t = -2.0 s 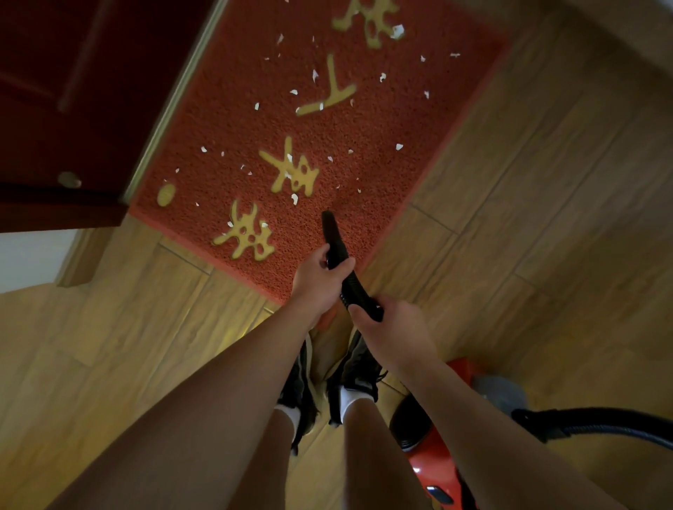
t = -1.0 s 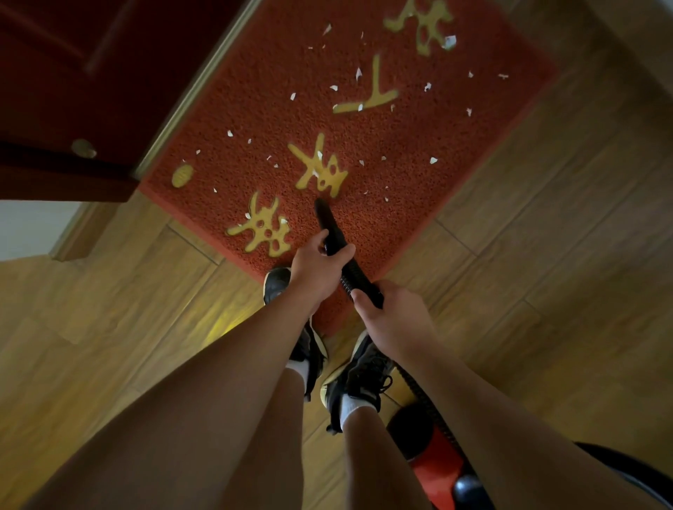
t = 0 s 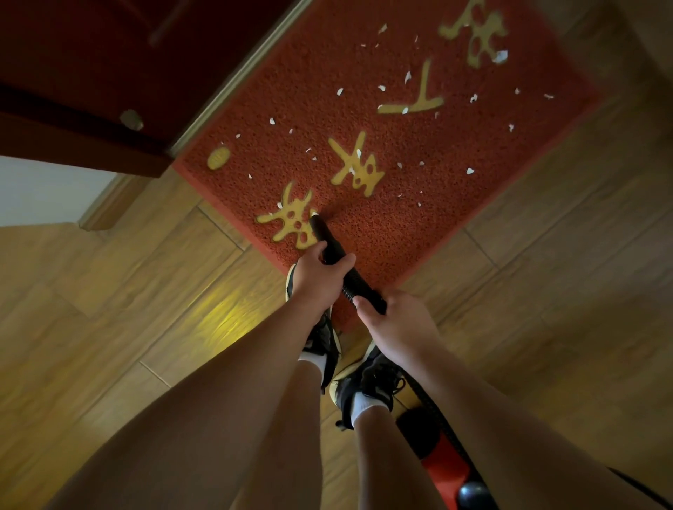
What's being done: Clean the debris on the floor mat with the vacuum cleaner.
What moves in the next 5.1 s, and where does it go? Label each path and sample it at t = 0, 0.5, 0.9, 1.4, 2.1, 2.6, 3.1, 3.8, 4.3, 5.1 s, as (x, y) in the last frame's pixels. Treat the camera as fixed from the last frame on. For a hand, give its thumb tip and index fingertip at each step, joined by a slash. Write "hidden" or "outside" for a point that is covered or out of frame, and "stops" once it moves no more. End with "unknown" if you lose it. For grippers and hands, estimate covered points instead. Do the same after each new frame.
black vacuum hose with crevice nozzle: (339, 263) (330, 263) (331, 263) (329, 264) (322, 269) (311, 271) (305, 260) (288, 258) (291, 249) (266, 225)
left hand: (352, 250)/(324, 238) (343, 251)/(317, 236) (343, 250)/(316, 236) (341, 253)/(317, 239) (335, 260)/(309, 244) (323, 259)/(298, 245) (317, 250)/(292, 237) (302, 250)/(280, 238) (303, 240)/(280, 227) (282, 218)/(259, 207)
right hand: (357, 296)/(372, 314) (346, 297)/(363, 317) (345, 295)/(360, 313) (342, 298)/(357, 317) (337, 305)/(353, 325) (327, 305)/(346, 325) (320, 293)/(338, 313) (307, 291)/(323, 310) (308, 283)/(327, 302) (286, 259)/(302, 276)

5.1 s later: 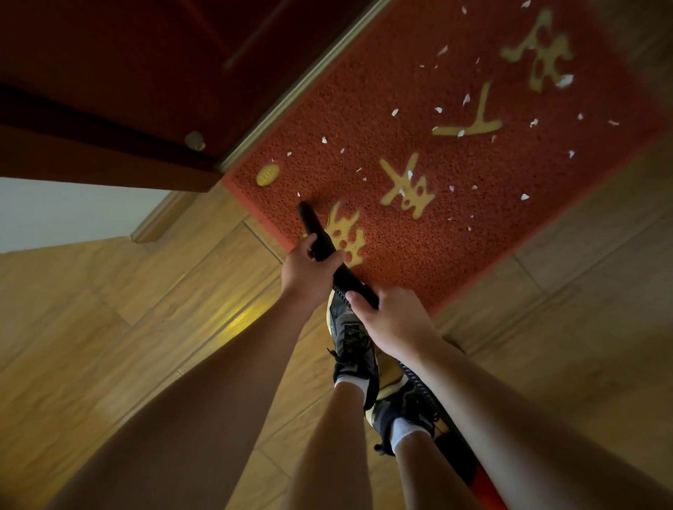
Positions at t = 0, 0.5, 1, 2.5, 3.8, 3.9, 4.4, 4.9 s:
black vacuum hose with crevice nozzle: (328, 254) (319, 241) (306, 231) (311, 200) (360, 213) (364, 216) (380, 234) (406, 246)
left hand: (343, 247)/(315, 232) (335, 233)/(307, 218) (319, 224)/(294, 208) (326, 197)/(302, 179) (376, 211)/(351, 193) (379, 215)/(354, 195) (391, 230)/(367, 209) (418, 241)/(391, 219)
right hand: (351, 292)/(369, 311) (342, 277)/(357, 296) (328, 265)/(341, 284) (331, 235)/(343, 257) (371, 255)/(386, 273) (374, 261)/(389, 279) (390, 276)/(410, 299) (421, 292)/(435, 312)

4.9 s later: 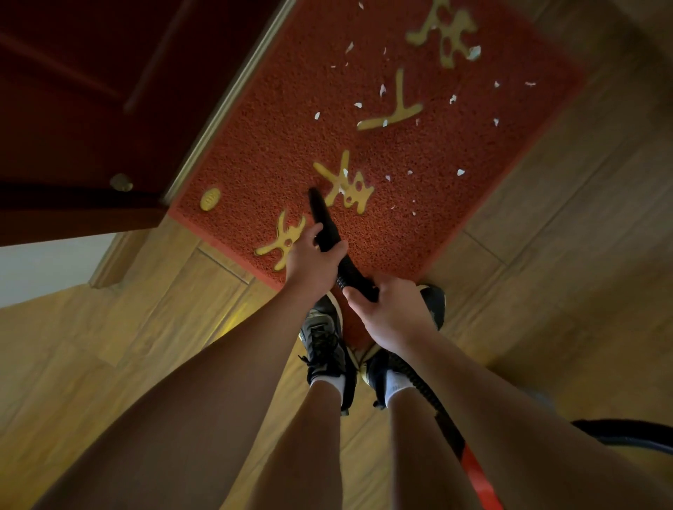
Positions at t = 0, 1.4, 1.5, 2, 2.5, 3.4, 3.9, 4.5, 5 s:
black vacuum hose with crevice nozzle: (331, 244) (375, 219) (377, 218) (403, 226) (424, 234) (439, 271) (456, 271) (459, 250) (459, 226)
left hand: (344, 237)/(320, 220) (386, 214)/(359, 197) (387, 214)/(360, 196) (413, 222)/(384, 204) (433, 230)/(404, 210) (446, 267)/(417, 244) (463, 266)/(437, 244) (468, 247)/(438, 223) (468, 223)/(438, 201)
right hand: (346, 287)/(365, 303) (394, 261)/(414, 280) (395, 259)/(415, 278) (422, 267)/(438, 286) (442, 276)/(455, 295) (457, 315)/(466, 334) (475, 314)/(480, 331) (479, 294)/(482, 310) (478, 269)/(480, 286)

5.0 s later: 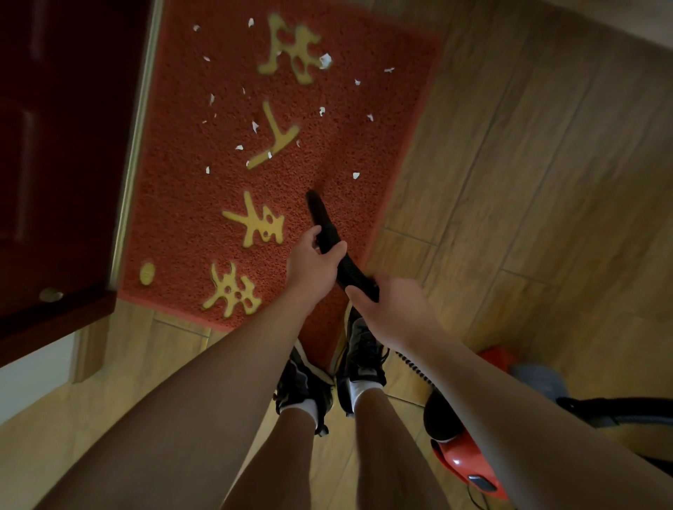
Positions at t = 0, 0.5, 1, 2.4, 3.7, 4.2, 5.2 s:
black vacuum hose with crevice nozzle: (332, 245) (354, 241) (376, 235) (290, 220) (213, 210) (205, 201) (241, 199)
left hand: (342, 238)/(318, 223) (365, 236)/(342, 218) (387, 232)/(364, 212) (306, 212)/(291, 210) (233, 204)/(220, 202) (225, 197)/(212, 194) (260, 195)/(247, 193)
right hand: (350, 285)/(365, 297) (371, 282)/(382, 298) (390, 276)/(399, 294) (309, 255)/(323, 270) (229, 241)/(249, 255) (216, 232)/(235, 248) (251, 230)/(272, 249)

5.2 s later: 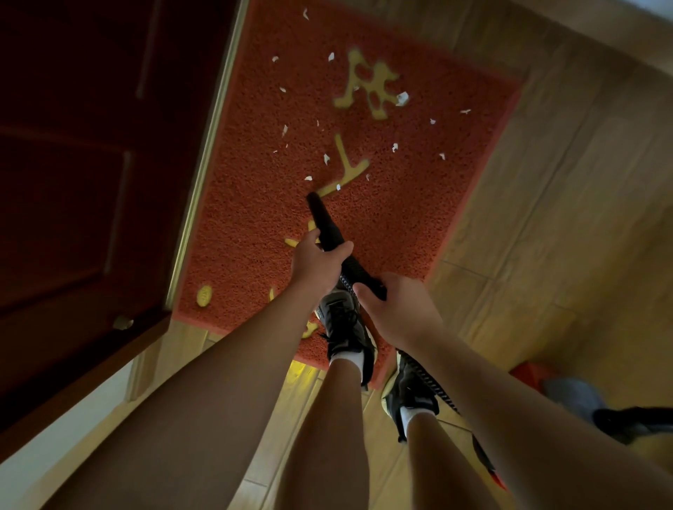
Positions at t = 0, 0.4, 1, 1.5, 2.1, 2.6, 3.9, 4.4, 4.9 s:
black vacuum hose with crevice nozzle: (335, 245) (333, 234) (344, 232) (369, 236) (394, 231) (368, 220) (307, 191) (291, 192) (300, 183)
left hand: (350, 239)/(328, 231) (347, 229)/(325, 220) (360, 227)/(336, 217) (383, 231)/(356, 219) (407, 226)/(384, 213) (381, 217)/(364, 208) (320, 189)/(305, 181) (305, 192)/(294, 184) (313, 184)/(303, 176)
right hand: (357, 283)/(375, 301) (354, 273)/(372, 292) (366, 271)/(383, 292) (392, 275)/(406, 297) (416, 271)/(422, 287) (389, 260)/(401, 281) (327, 229)/(348, 249) (309, 229)/(332, 248) (317, 219)/(339, 241)

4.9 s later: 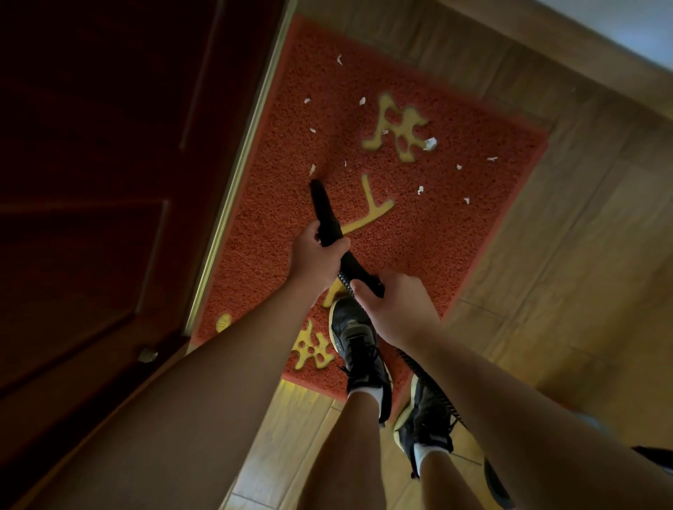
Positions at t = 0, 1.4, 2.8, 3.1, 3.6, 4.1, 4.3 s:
black vacuum hose with crevice nozzle: (334, 239) (379, 236) (458, 262) (474, 263) (501, 272) (514, 263) (512, 250)
left hand: (346, 236)/(334, 225) (390, 236)/(375, 220) (467, 260)/(445, 241) (481, 261)/(459, 242) (504, 273)/(485, 252) (513, 264)/(503, 249) (512, 251)/(493, 232)
right hand: (353, 280)/(374, 302) (396, 282)/(412, 305) (479, 310)/(489, 332) (496, 312)/(498, 332) (523, 321)/(520, 341) (536, 313)/(537, 336) (536, 299)/(534, 321)

